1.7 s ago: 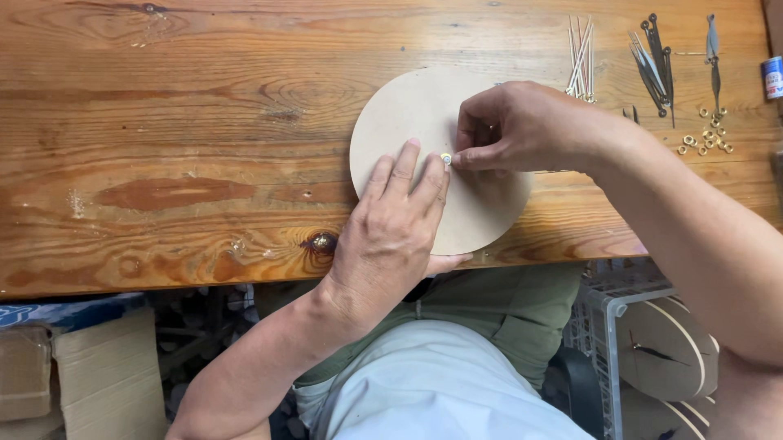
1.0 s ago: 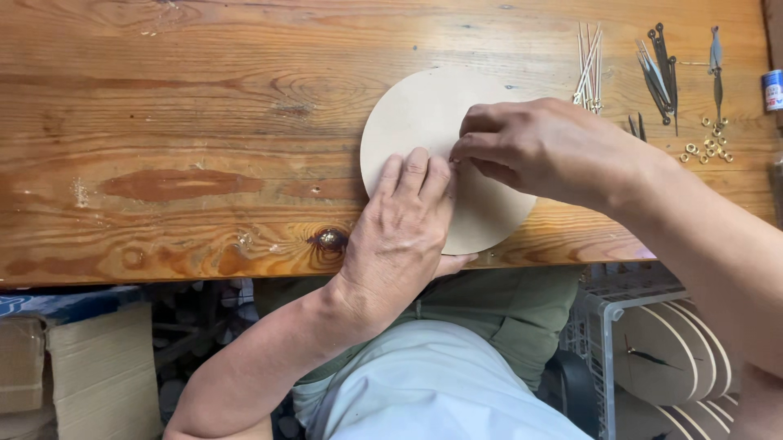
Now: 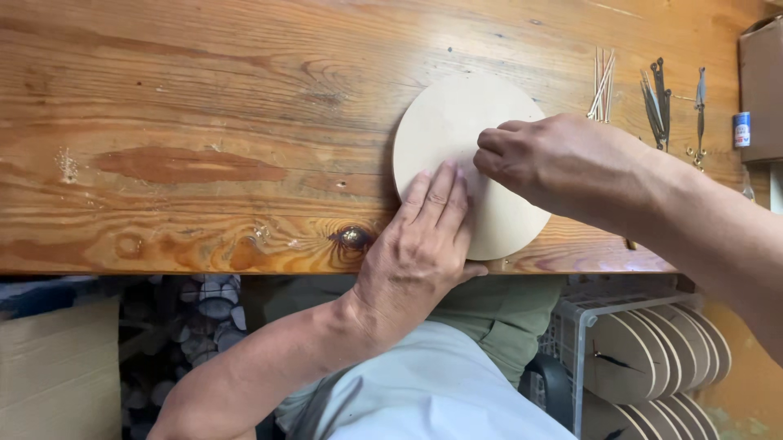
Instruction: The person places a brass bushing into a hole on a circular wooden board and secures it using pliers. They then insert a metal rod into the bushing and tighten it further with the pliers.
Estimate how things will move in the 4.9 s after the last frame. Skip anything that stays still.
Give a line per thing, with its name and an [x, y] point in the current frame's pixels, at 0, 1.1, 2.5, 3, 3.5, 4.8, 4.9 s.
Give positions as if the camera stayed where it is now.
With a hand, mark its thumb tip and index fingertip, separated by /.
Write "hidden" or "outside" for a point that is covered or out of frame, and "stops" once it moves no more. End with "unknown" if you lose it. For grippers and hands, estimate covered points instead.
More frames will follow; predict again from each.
left hand: [489, 268]/[465, 194] [474, 254]/[470, 192] [487, 265]/[469, 187] [475, 255]/[469, 190] [457, 243]/[472, 185] [484, 264]/[471, 191] [483, 262]/[469, 192]
right hand: [507, 171]/[510, 178] [504, 166]/[512, 171] [494, 184]/[489, 169] [493, 180]/[489, 173] [507, 176]/[499, 172] [498, 179]/[494, 164] [500, 180]/[493, 165]

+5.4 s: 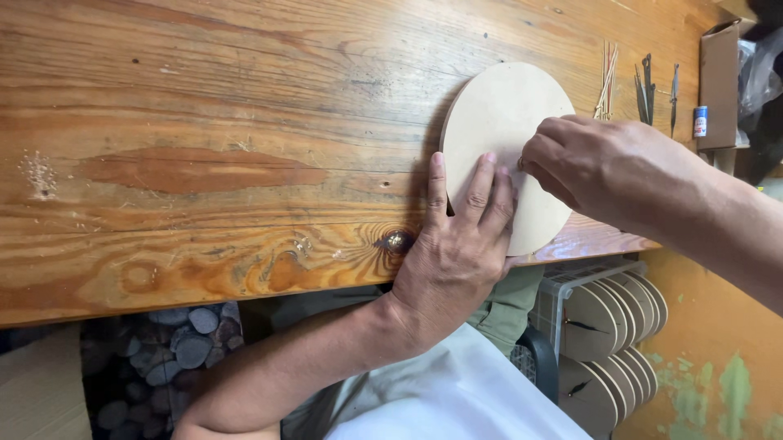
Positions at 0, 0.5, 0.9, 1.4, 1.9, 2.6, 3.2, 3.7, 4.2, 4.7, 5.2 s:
round wooden board: [510, 160] [509, 159] [515, 158] [522, 153] [522, 153] [523, 152] [529, 154] [553, 152] [546, 156] [542, 157] [539, 157]
small brass bushing nut: [521, 166] [524, 164] [527, 163] [540, 154] [536, 156] [530, 158] [531, 157] [539, 155] stops
left hand: [521, 246]/[521, 181] [504, 239]/[518, 183] [532, 256]/[517, 183] [532, 251]/[522, 184] [534, 251]/[523, 184] [531, 253]/[528, 183] [529, 253]/[531, 184] [560, 213]/[541, 173] [535, 167]/[544, 155] [542, 160]/[539, 156] [535, 160]/[533, 157]
right hand: [532, 169]/[548, 169] [530, 164]/[531, 161] [546, 176]/[539, 154] [564, 157]/[554, 158] [542, 158]/[551, 160] [541, 170]/[534, 153] [548, 168]/[546, 154] [555, 161]/[549, 151] [545, 164]/[544, 152] [548, 160]/[548, 152] [545, 163]/[542, 155]

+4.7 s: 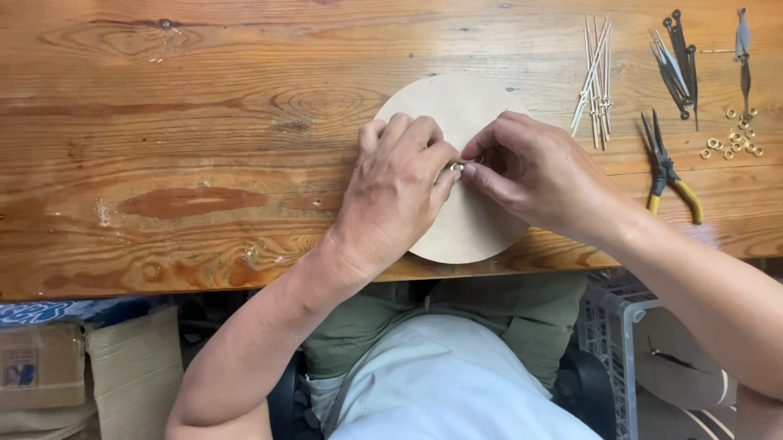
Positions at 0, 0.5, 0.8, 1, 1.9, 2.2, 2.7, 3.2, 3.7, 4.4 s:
small brass bushing nut: [459, 165] [461, 167] [461, 168] [463, 168] [482, 158] [457, 165] [455, 168] [458, 166] [462, 165] hidden
left hand: [459, 172]/[449, 168] [456, 172]/[445, 170] [457, 175]/[451, 167] [457, 175]/[453, 169] [466, 226]/[455, 191] [464, 230]/[451, 200] [464, 226]/[445, 197] [453, 201]/[449, 182] [452, 200]/[452, 179] [475, 264]/[454, 181]
right hand: [468, 171]/[468, 163] [469, 173]/[467, 166] [470, 170]/[466, 165] [470, 172]/[470, 166] [490, 158]/[487, 159] [459, 183]/[454, 161] [463, 175]/[460, 160] [462, 174]/[468, 162] [471, 170]/[468, 162] [482, 166]/[485, 160]

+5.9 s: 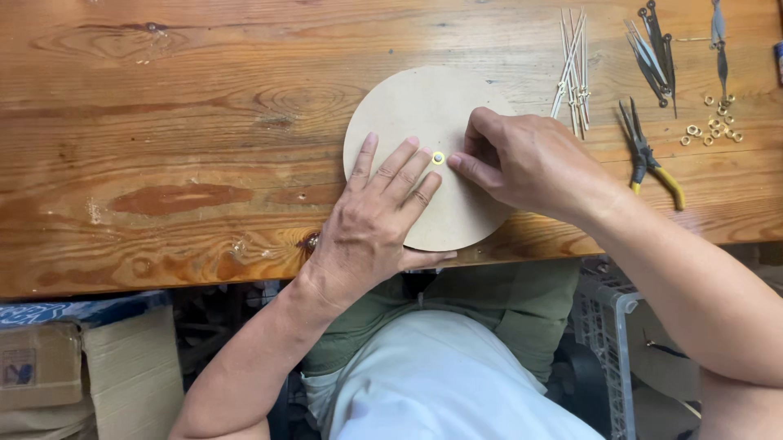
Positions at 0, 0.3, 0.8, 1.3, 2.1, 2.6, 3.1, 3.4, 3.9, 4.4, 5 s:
left hand: [459, 252]/[434, 176] [448, 259]/[433, 176] [443, 260]/[433, 178] [443, 262]/[432, 176] [448, 259]/[431, 175] [446, 257]/[434, 172] [458, 260]/[429, 177] [456, 250]/[426, 175] [449, 251]/[428, 168] [411, 204]/[425, 171] [436, 218]/[427, 174]
right hand: [453, 161]/[483, 152] [476, 163]/[477, 151] [478, 143]/[476, 129] [463, 143]/[460, 131] [441, 156]/[433, 146] [441, 170]/[429, 144] [441, 161]/[436, 151] [428, 159]/[427, 151] [447, 156]/[439, 147] [439, 164]/[435, 159] [440, 162]/[450, 161]

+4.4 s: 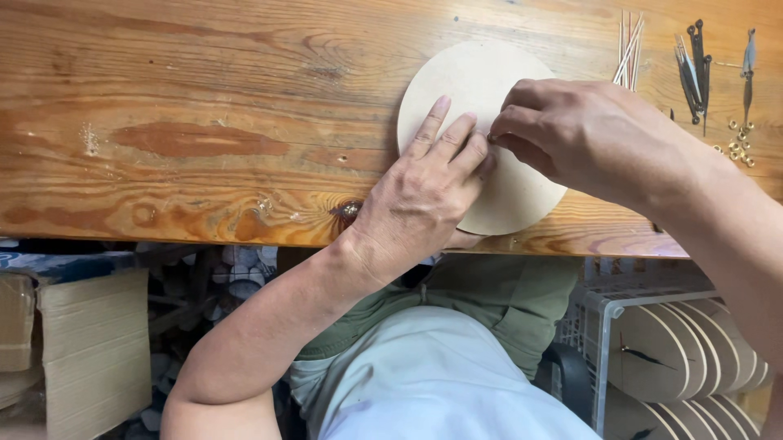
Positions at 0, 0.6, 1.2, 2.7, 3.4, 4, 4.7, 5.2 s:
left hand: [468, 179]/[487, 147] [492, 197]/[488, 150] [468, 177]/[490, 147] [466, 180]/[488, 149] [502, 206]/[490, 146] [464, 181]/[492, 139] [462, 184]/[480, 159] [483, 242]/[487, 147]
right hand: [502, 141]/[497, 136] [500, 141]/[511, 141] [495, 138]/[491, 139] [499, 146]/[499, 139] [496, 144]/[512, 141] [496, 134]/[501, 138] [491, 140]/[476, 128] [513, 140]/[489, 77]

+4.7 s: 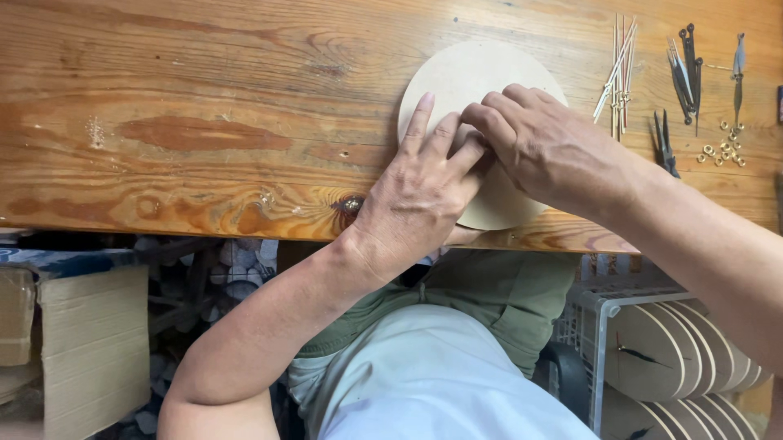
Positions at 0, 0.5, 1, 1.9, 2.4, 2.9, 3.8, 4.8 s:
left hand: [461, 180]/[478, 157] [482, 238]/[485, 144] [494, 228]/[481, 144] [513, 237]/[482, 145] [482, 236]/[477, 153] [478, 239]/[481, 148] [492, 230]/[485, 139] [477, 232]/[491, 152]
right hand: [489, 138]/[474, 126] [511, 138]/[487, 76] [505, 140]/[465, 103] [507, 126]/[437, 96] [494, 143]/[463, 82] [508, 141]/[471, 99] [495, 146]/[471, 86] [653, 206]/[692, 209]

